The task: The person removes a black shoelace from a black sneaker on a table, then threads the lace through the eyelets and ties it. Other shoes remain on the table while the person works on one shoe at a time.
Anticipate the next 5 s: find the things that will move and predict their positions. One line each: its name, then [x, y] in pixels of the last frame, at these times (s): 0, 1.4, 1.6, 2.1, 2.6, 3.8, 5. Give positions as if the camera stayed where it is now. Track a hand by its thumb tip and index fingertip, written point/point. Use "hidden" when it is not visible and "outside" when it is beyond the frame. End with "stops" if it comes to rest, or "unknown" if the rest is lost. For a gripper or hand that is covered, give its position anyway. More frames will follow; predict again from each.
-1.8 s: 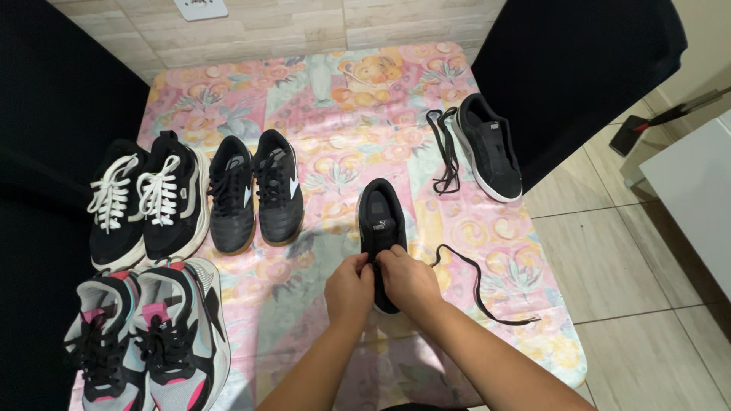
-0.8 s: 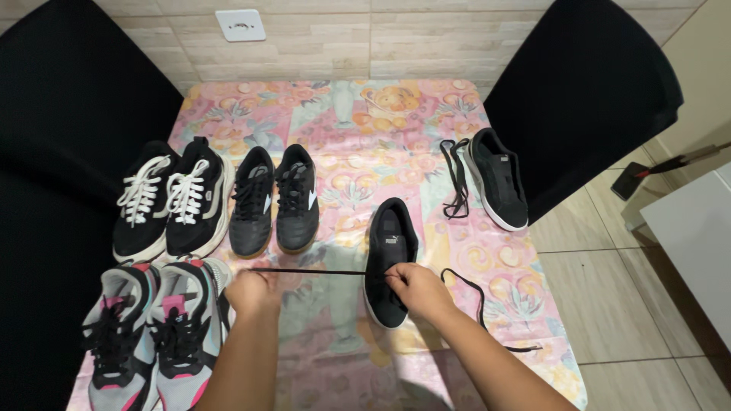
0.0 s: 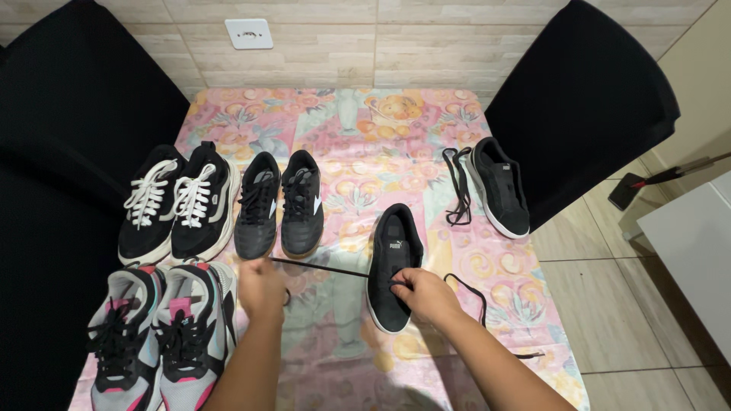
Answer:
black shoelace: [368, 276] [390, 285] [388, 286] [380, 277] [379, 279] [388, 285] [393, 286]
left hand: [267, 258]/[266, 263] [353, 270]/[353, 267] [361, 276]/[360, 277] [373, 277]/[368, 283] [371, 281]/[371, 280] [369, 280]/[368, 277] [325, 273]/[331, 259]
right hand: [394, 289]/[396, 284] [404, 297]/[412, 290] [400, 293]/[409, 289] [386, 277]/[385, 276] [386, 283]/[385, 277] [397, 252]/[401, 250] [424, 302]/[421, 302]

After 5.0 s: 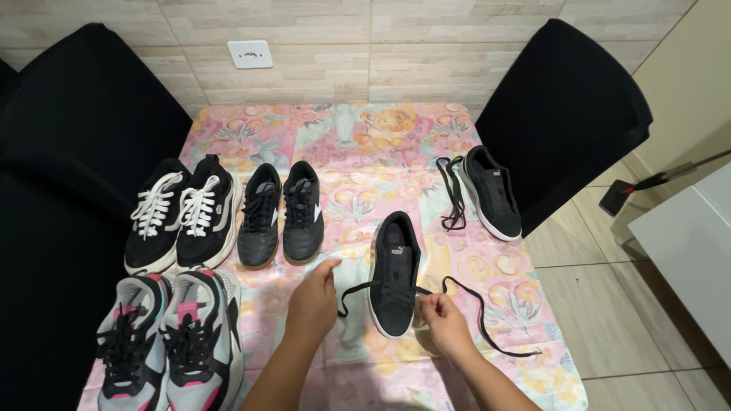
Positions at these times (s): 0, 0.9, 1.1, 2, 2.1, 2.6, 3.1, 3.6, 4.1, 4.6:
black shoelace: [394, 290] [392, 283] [390, 284] [413, 284] [415, 283] [416, 285] [418, 285] [418, 283] [419, 285] [420, 279]
left hand: [328, 277]/[333, 263] [364, 274]/[363, 272] [364, 274]/[364, 271] [405, 275]/[403, 276] [407, 277]/[406, 278] [412, 277]/[411, 280] [408, 284]/[406, 278] [406, 282]/[404, 284] [407, 286]/[401, 287] [370, 256]/[375, 253]
right hand: [424, 304]/[422, 305] [410, 253]/[411, 249] [410, 255]/[410, 251] [417, 287]/[422, 283] [420, 282]/[421, 278] [419, 289]/[414, 286] [438, 281]/[433, 283] [442, 275]/[441, 276] [567, 264]/[566, 262] [505, 272]/[504, 257]

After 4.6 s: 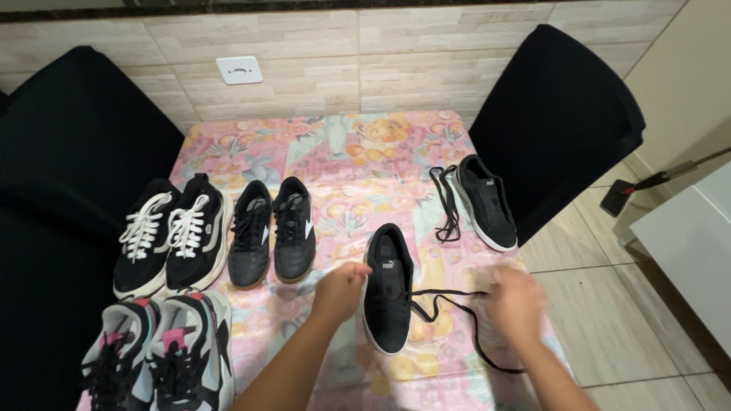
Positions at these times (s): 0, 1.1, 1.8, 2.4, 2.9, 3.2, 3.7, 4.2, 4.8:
black shoelace: [412, 297] [415, 301] [411, 302] [411, 298] [413, 301] [410, 304] [380, 293] [373, 291] [373, 294]
left hand: [360, 275]/[366, 272] [395, 294]/[397, 297] [399, 297]/[398, 297] [366, 319]/[375, 301] [360, 313]/[364, 303] [355, 304]/[358, 297] [376, 297]/[363, 286] [371, 294]/[364, 285] [368, 294]/[366, 288]
right hand: [498, 288]/[496, 272] [424, 282]/[418, 295] [421, 304]/[417, 293] [506, 378]/[511, 358] [501, 347]/[497, 338] [432, 316]/[430, 311] [387, 295]/[394, 288] [382, 293]/[382, 293] [377, 292]/[380, 294]

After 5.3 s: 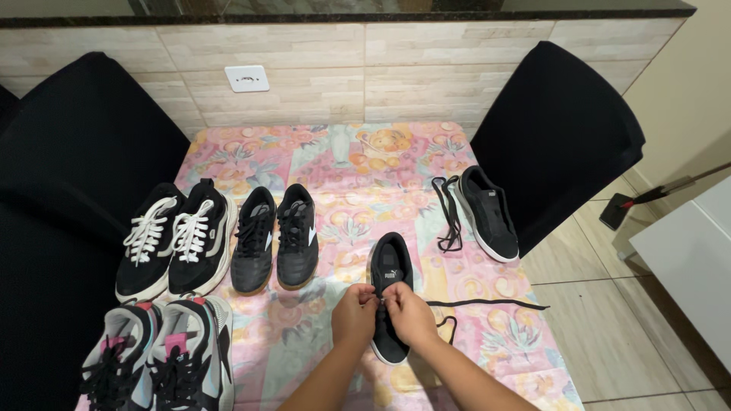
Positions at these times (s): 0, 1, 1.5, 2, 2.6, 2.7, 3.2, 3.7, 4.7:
black shoelace: [380, 301] [371, 302] [395, 309] [391, 305] [389, 308] [388, 307] [385, 299] [385, 301] [374, 298]
left hand: [374, 300]/[370, 291] [232, 287]/[221, 276] [375, 301]/[371, 300] [362, 295]/[361, 296] [371, 297]/[368, 311] [369, 301]/[365, 310] [336, 292]/[336, 295] [320, 304]/[307, 312] [269, 236]/[268, 208]
right hand: [387, 296]/[388, 292] [384, 304]/[387, 303] [414, 325]/[414, 291] [417, 315]/[414, 308] [409, 308]/[414, 301] [413, 294]/[408, 281] [418, 286]/[407, 270] [415, 286]/[408, 270] [390, 281]/[393, 267]

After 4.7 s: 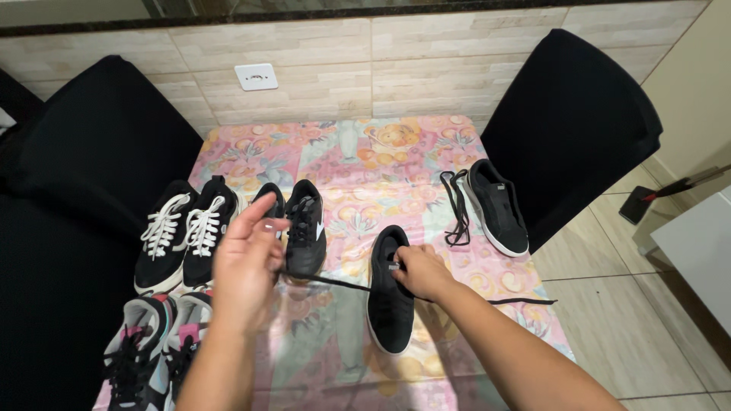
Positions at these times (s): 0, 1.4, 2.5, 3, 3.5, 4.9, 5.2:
black shoelace: [377, 291] [398, 296] [411, 283] [412, 295] [414, 297] [399, 298] [399, 300]
left hand: [273, 230]/[272, 202] [391, 289]/[390, 293] [379, 304]/[380, 286] [388, 311]/[366, 284] [384, 310]/[374, 285] [376, 290]/[379, 290] [375, 287]/[378, 285]
right hand: [395, 276]/[399, 261] [398, 270]/[396, 266] [476, 266]/[473, 260] [528, 247]/[527, 246] [515, 270]/[512, 262] [413, 296]/[416, 295] [410, 293]/[415, 295]

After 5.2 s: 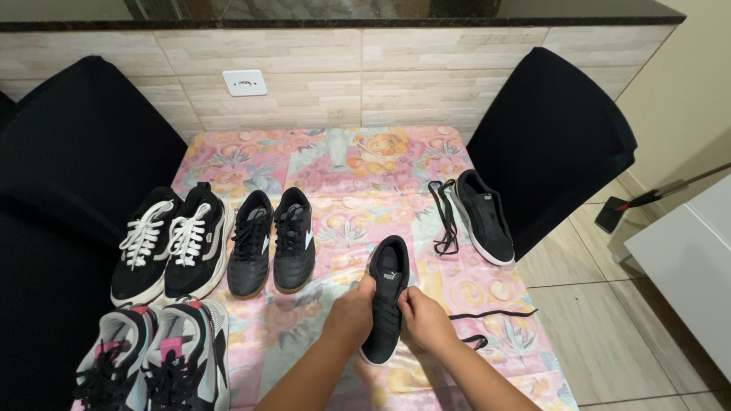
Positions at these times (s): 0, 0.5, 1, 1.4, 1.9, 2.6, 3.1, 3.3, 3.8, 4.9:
black Puma sneaker with white sole: [386, 298] [388, 293] [390, 292] [393, 283] [393, 294] [397, 285] [391, 280] [390, 280] [388, 277] [392, 289]
black shoelace: [389, 307] [390, 304] [409, 299] [448, 314] [431, 317] [419, 303] [404, 295] [403, 298] [406, 300] [412, 300]
left hand: [366, 295]/[369, 292] [377, 301]/[370, 278] [379, 300]/[366, 274] [443, 320]/[445, 314] [393, 327]/[395, 321] [394, 287]/[393, 287] [397, 290]/[398, 291] [396, 292]/[398, 294] [398, 294]/[399, 298] [389, 310]/[393, 300]
right hand: [401, 300]/[406, 302] [396, 300]/[410, 288] [417, 301]/[426, 299] [459, 317]/[452, 318] [453, 334]/[450, 332] [415, 307]/[419, 293] [407, 301]/[408, 296] [406, 301]/[405, 296] [409, 304]/[407, 299] [573, 289]/[575, 291]

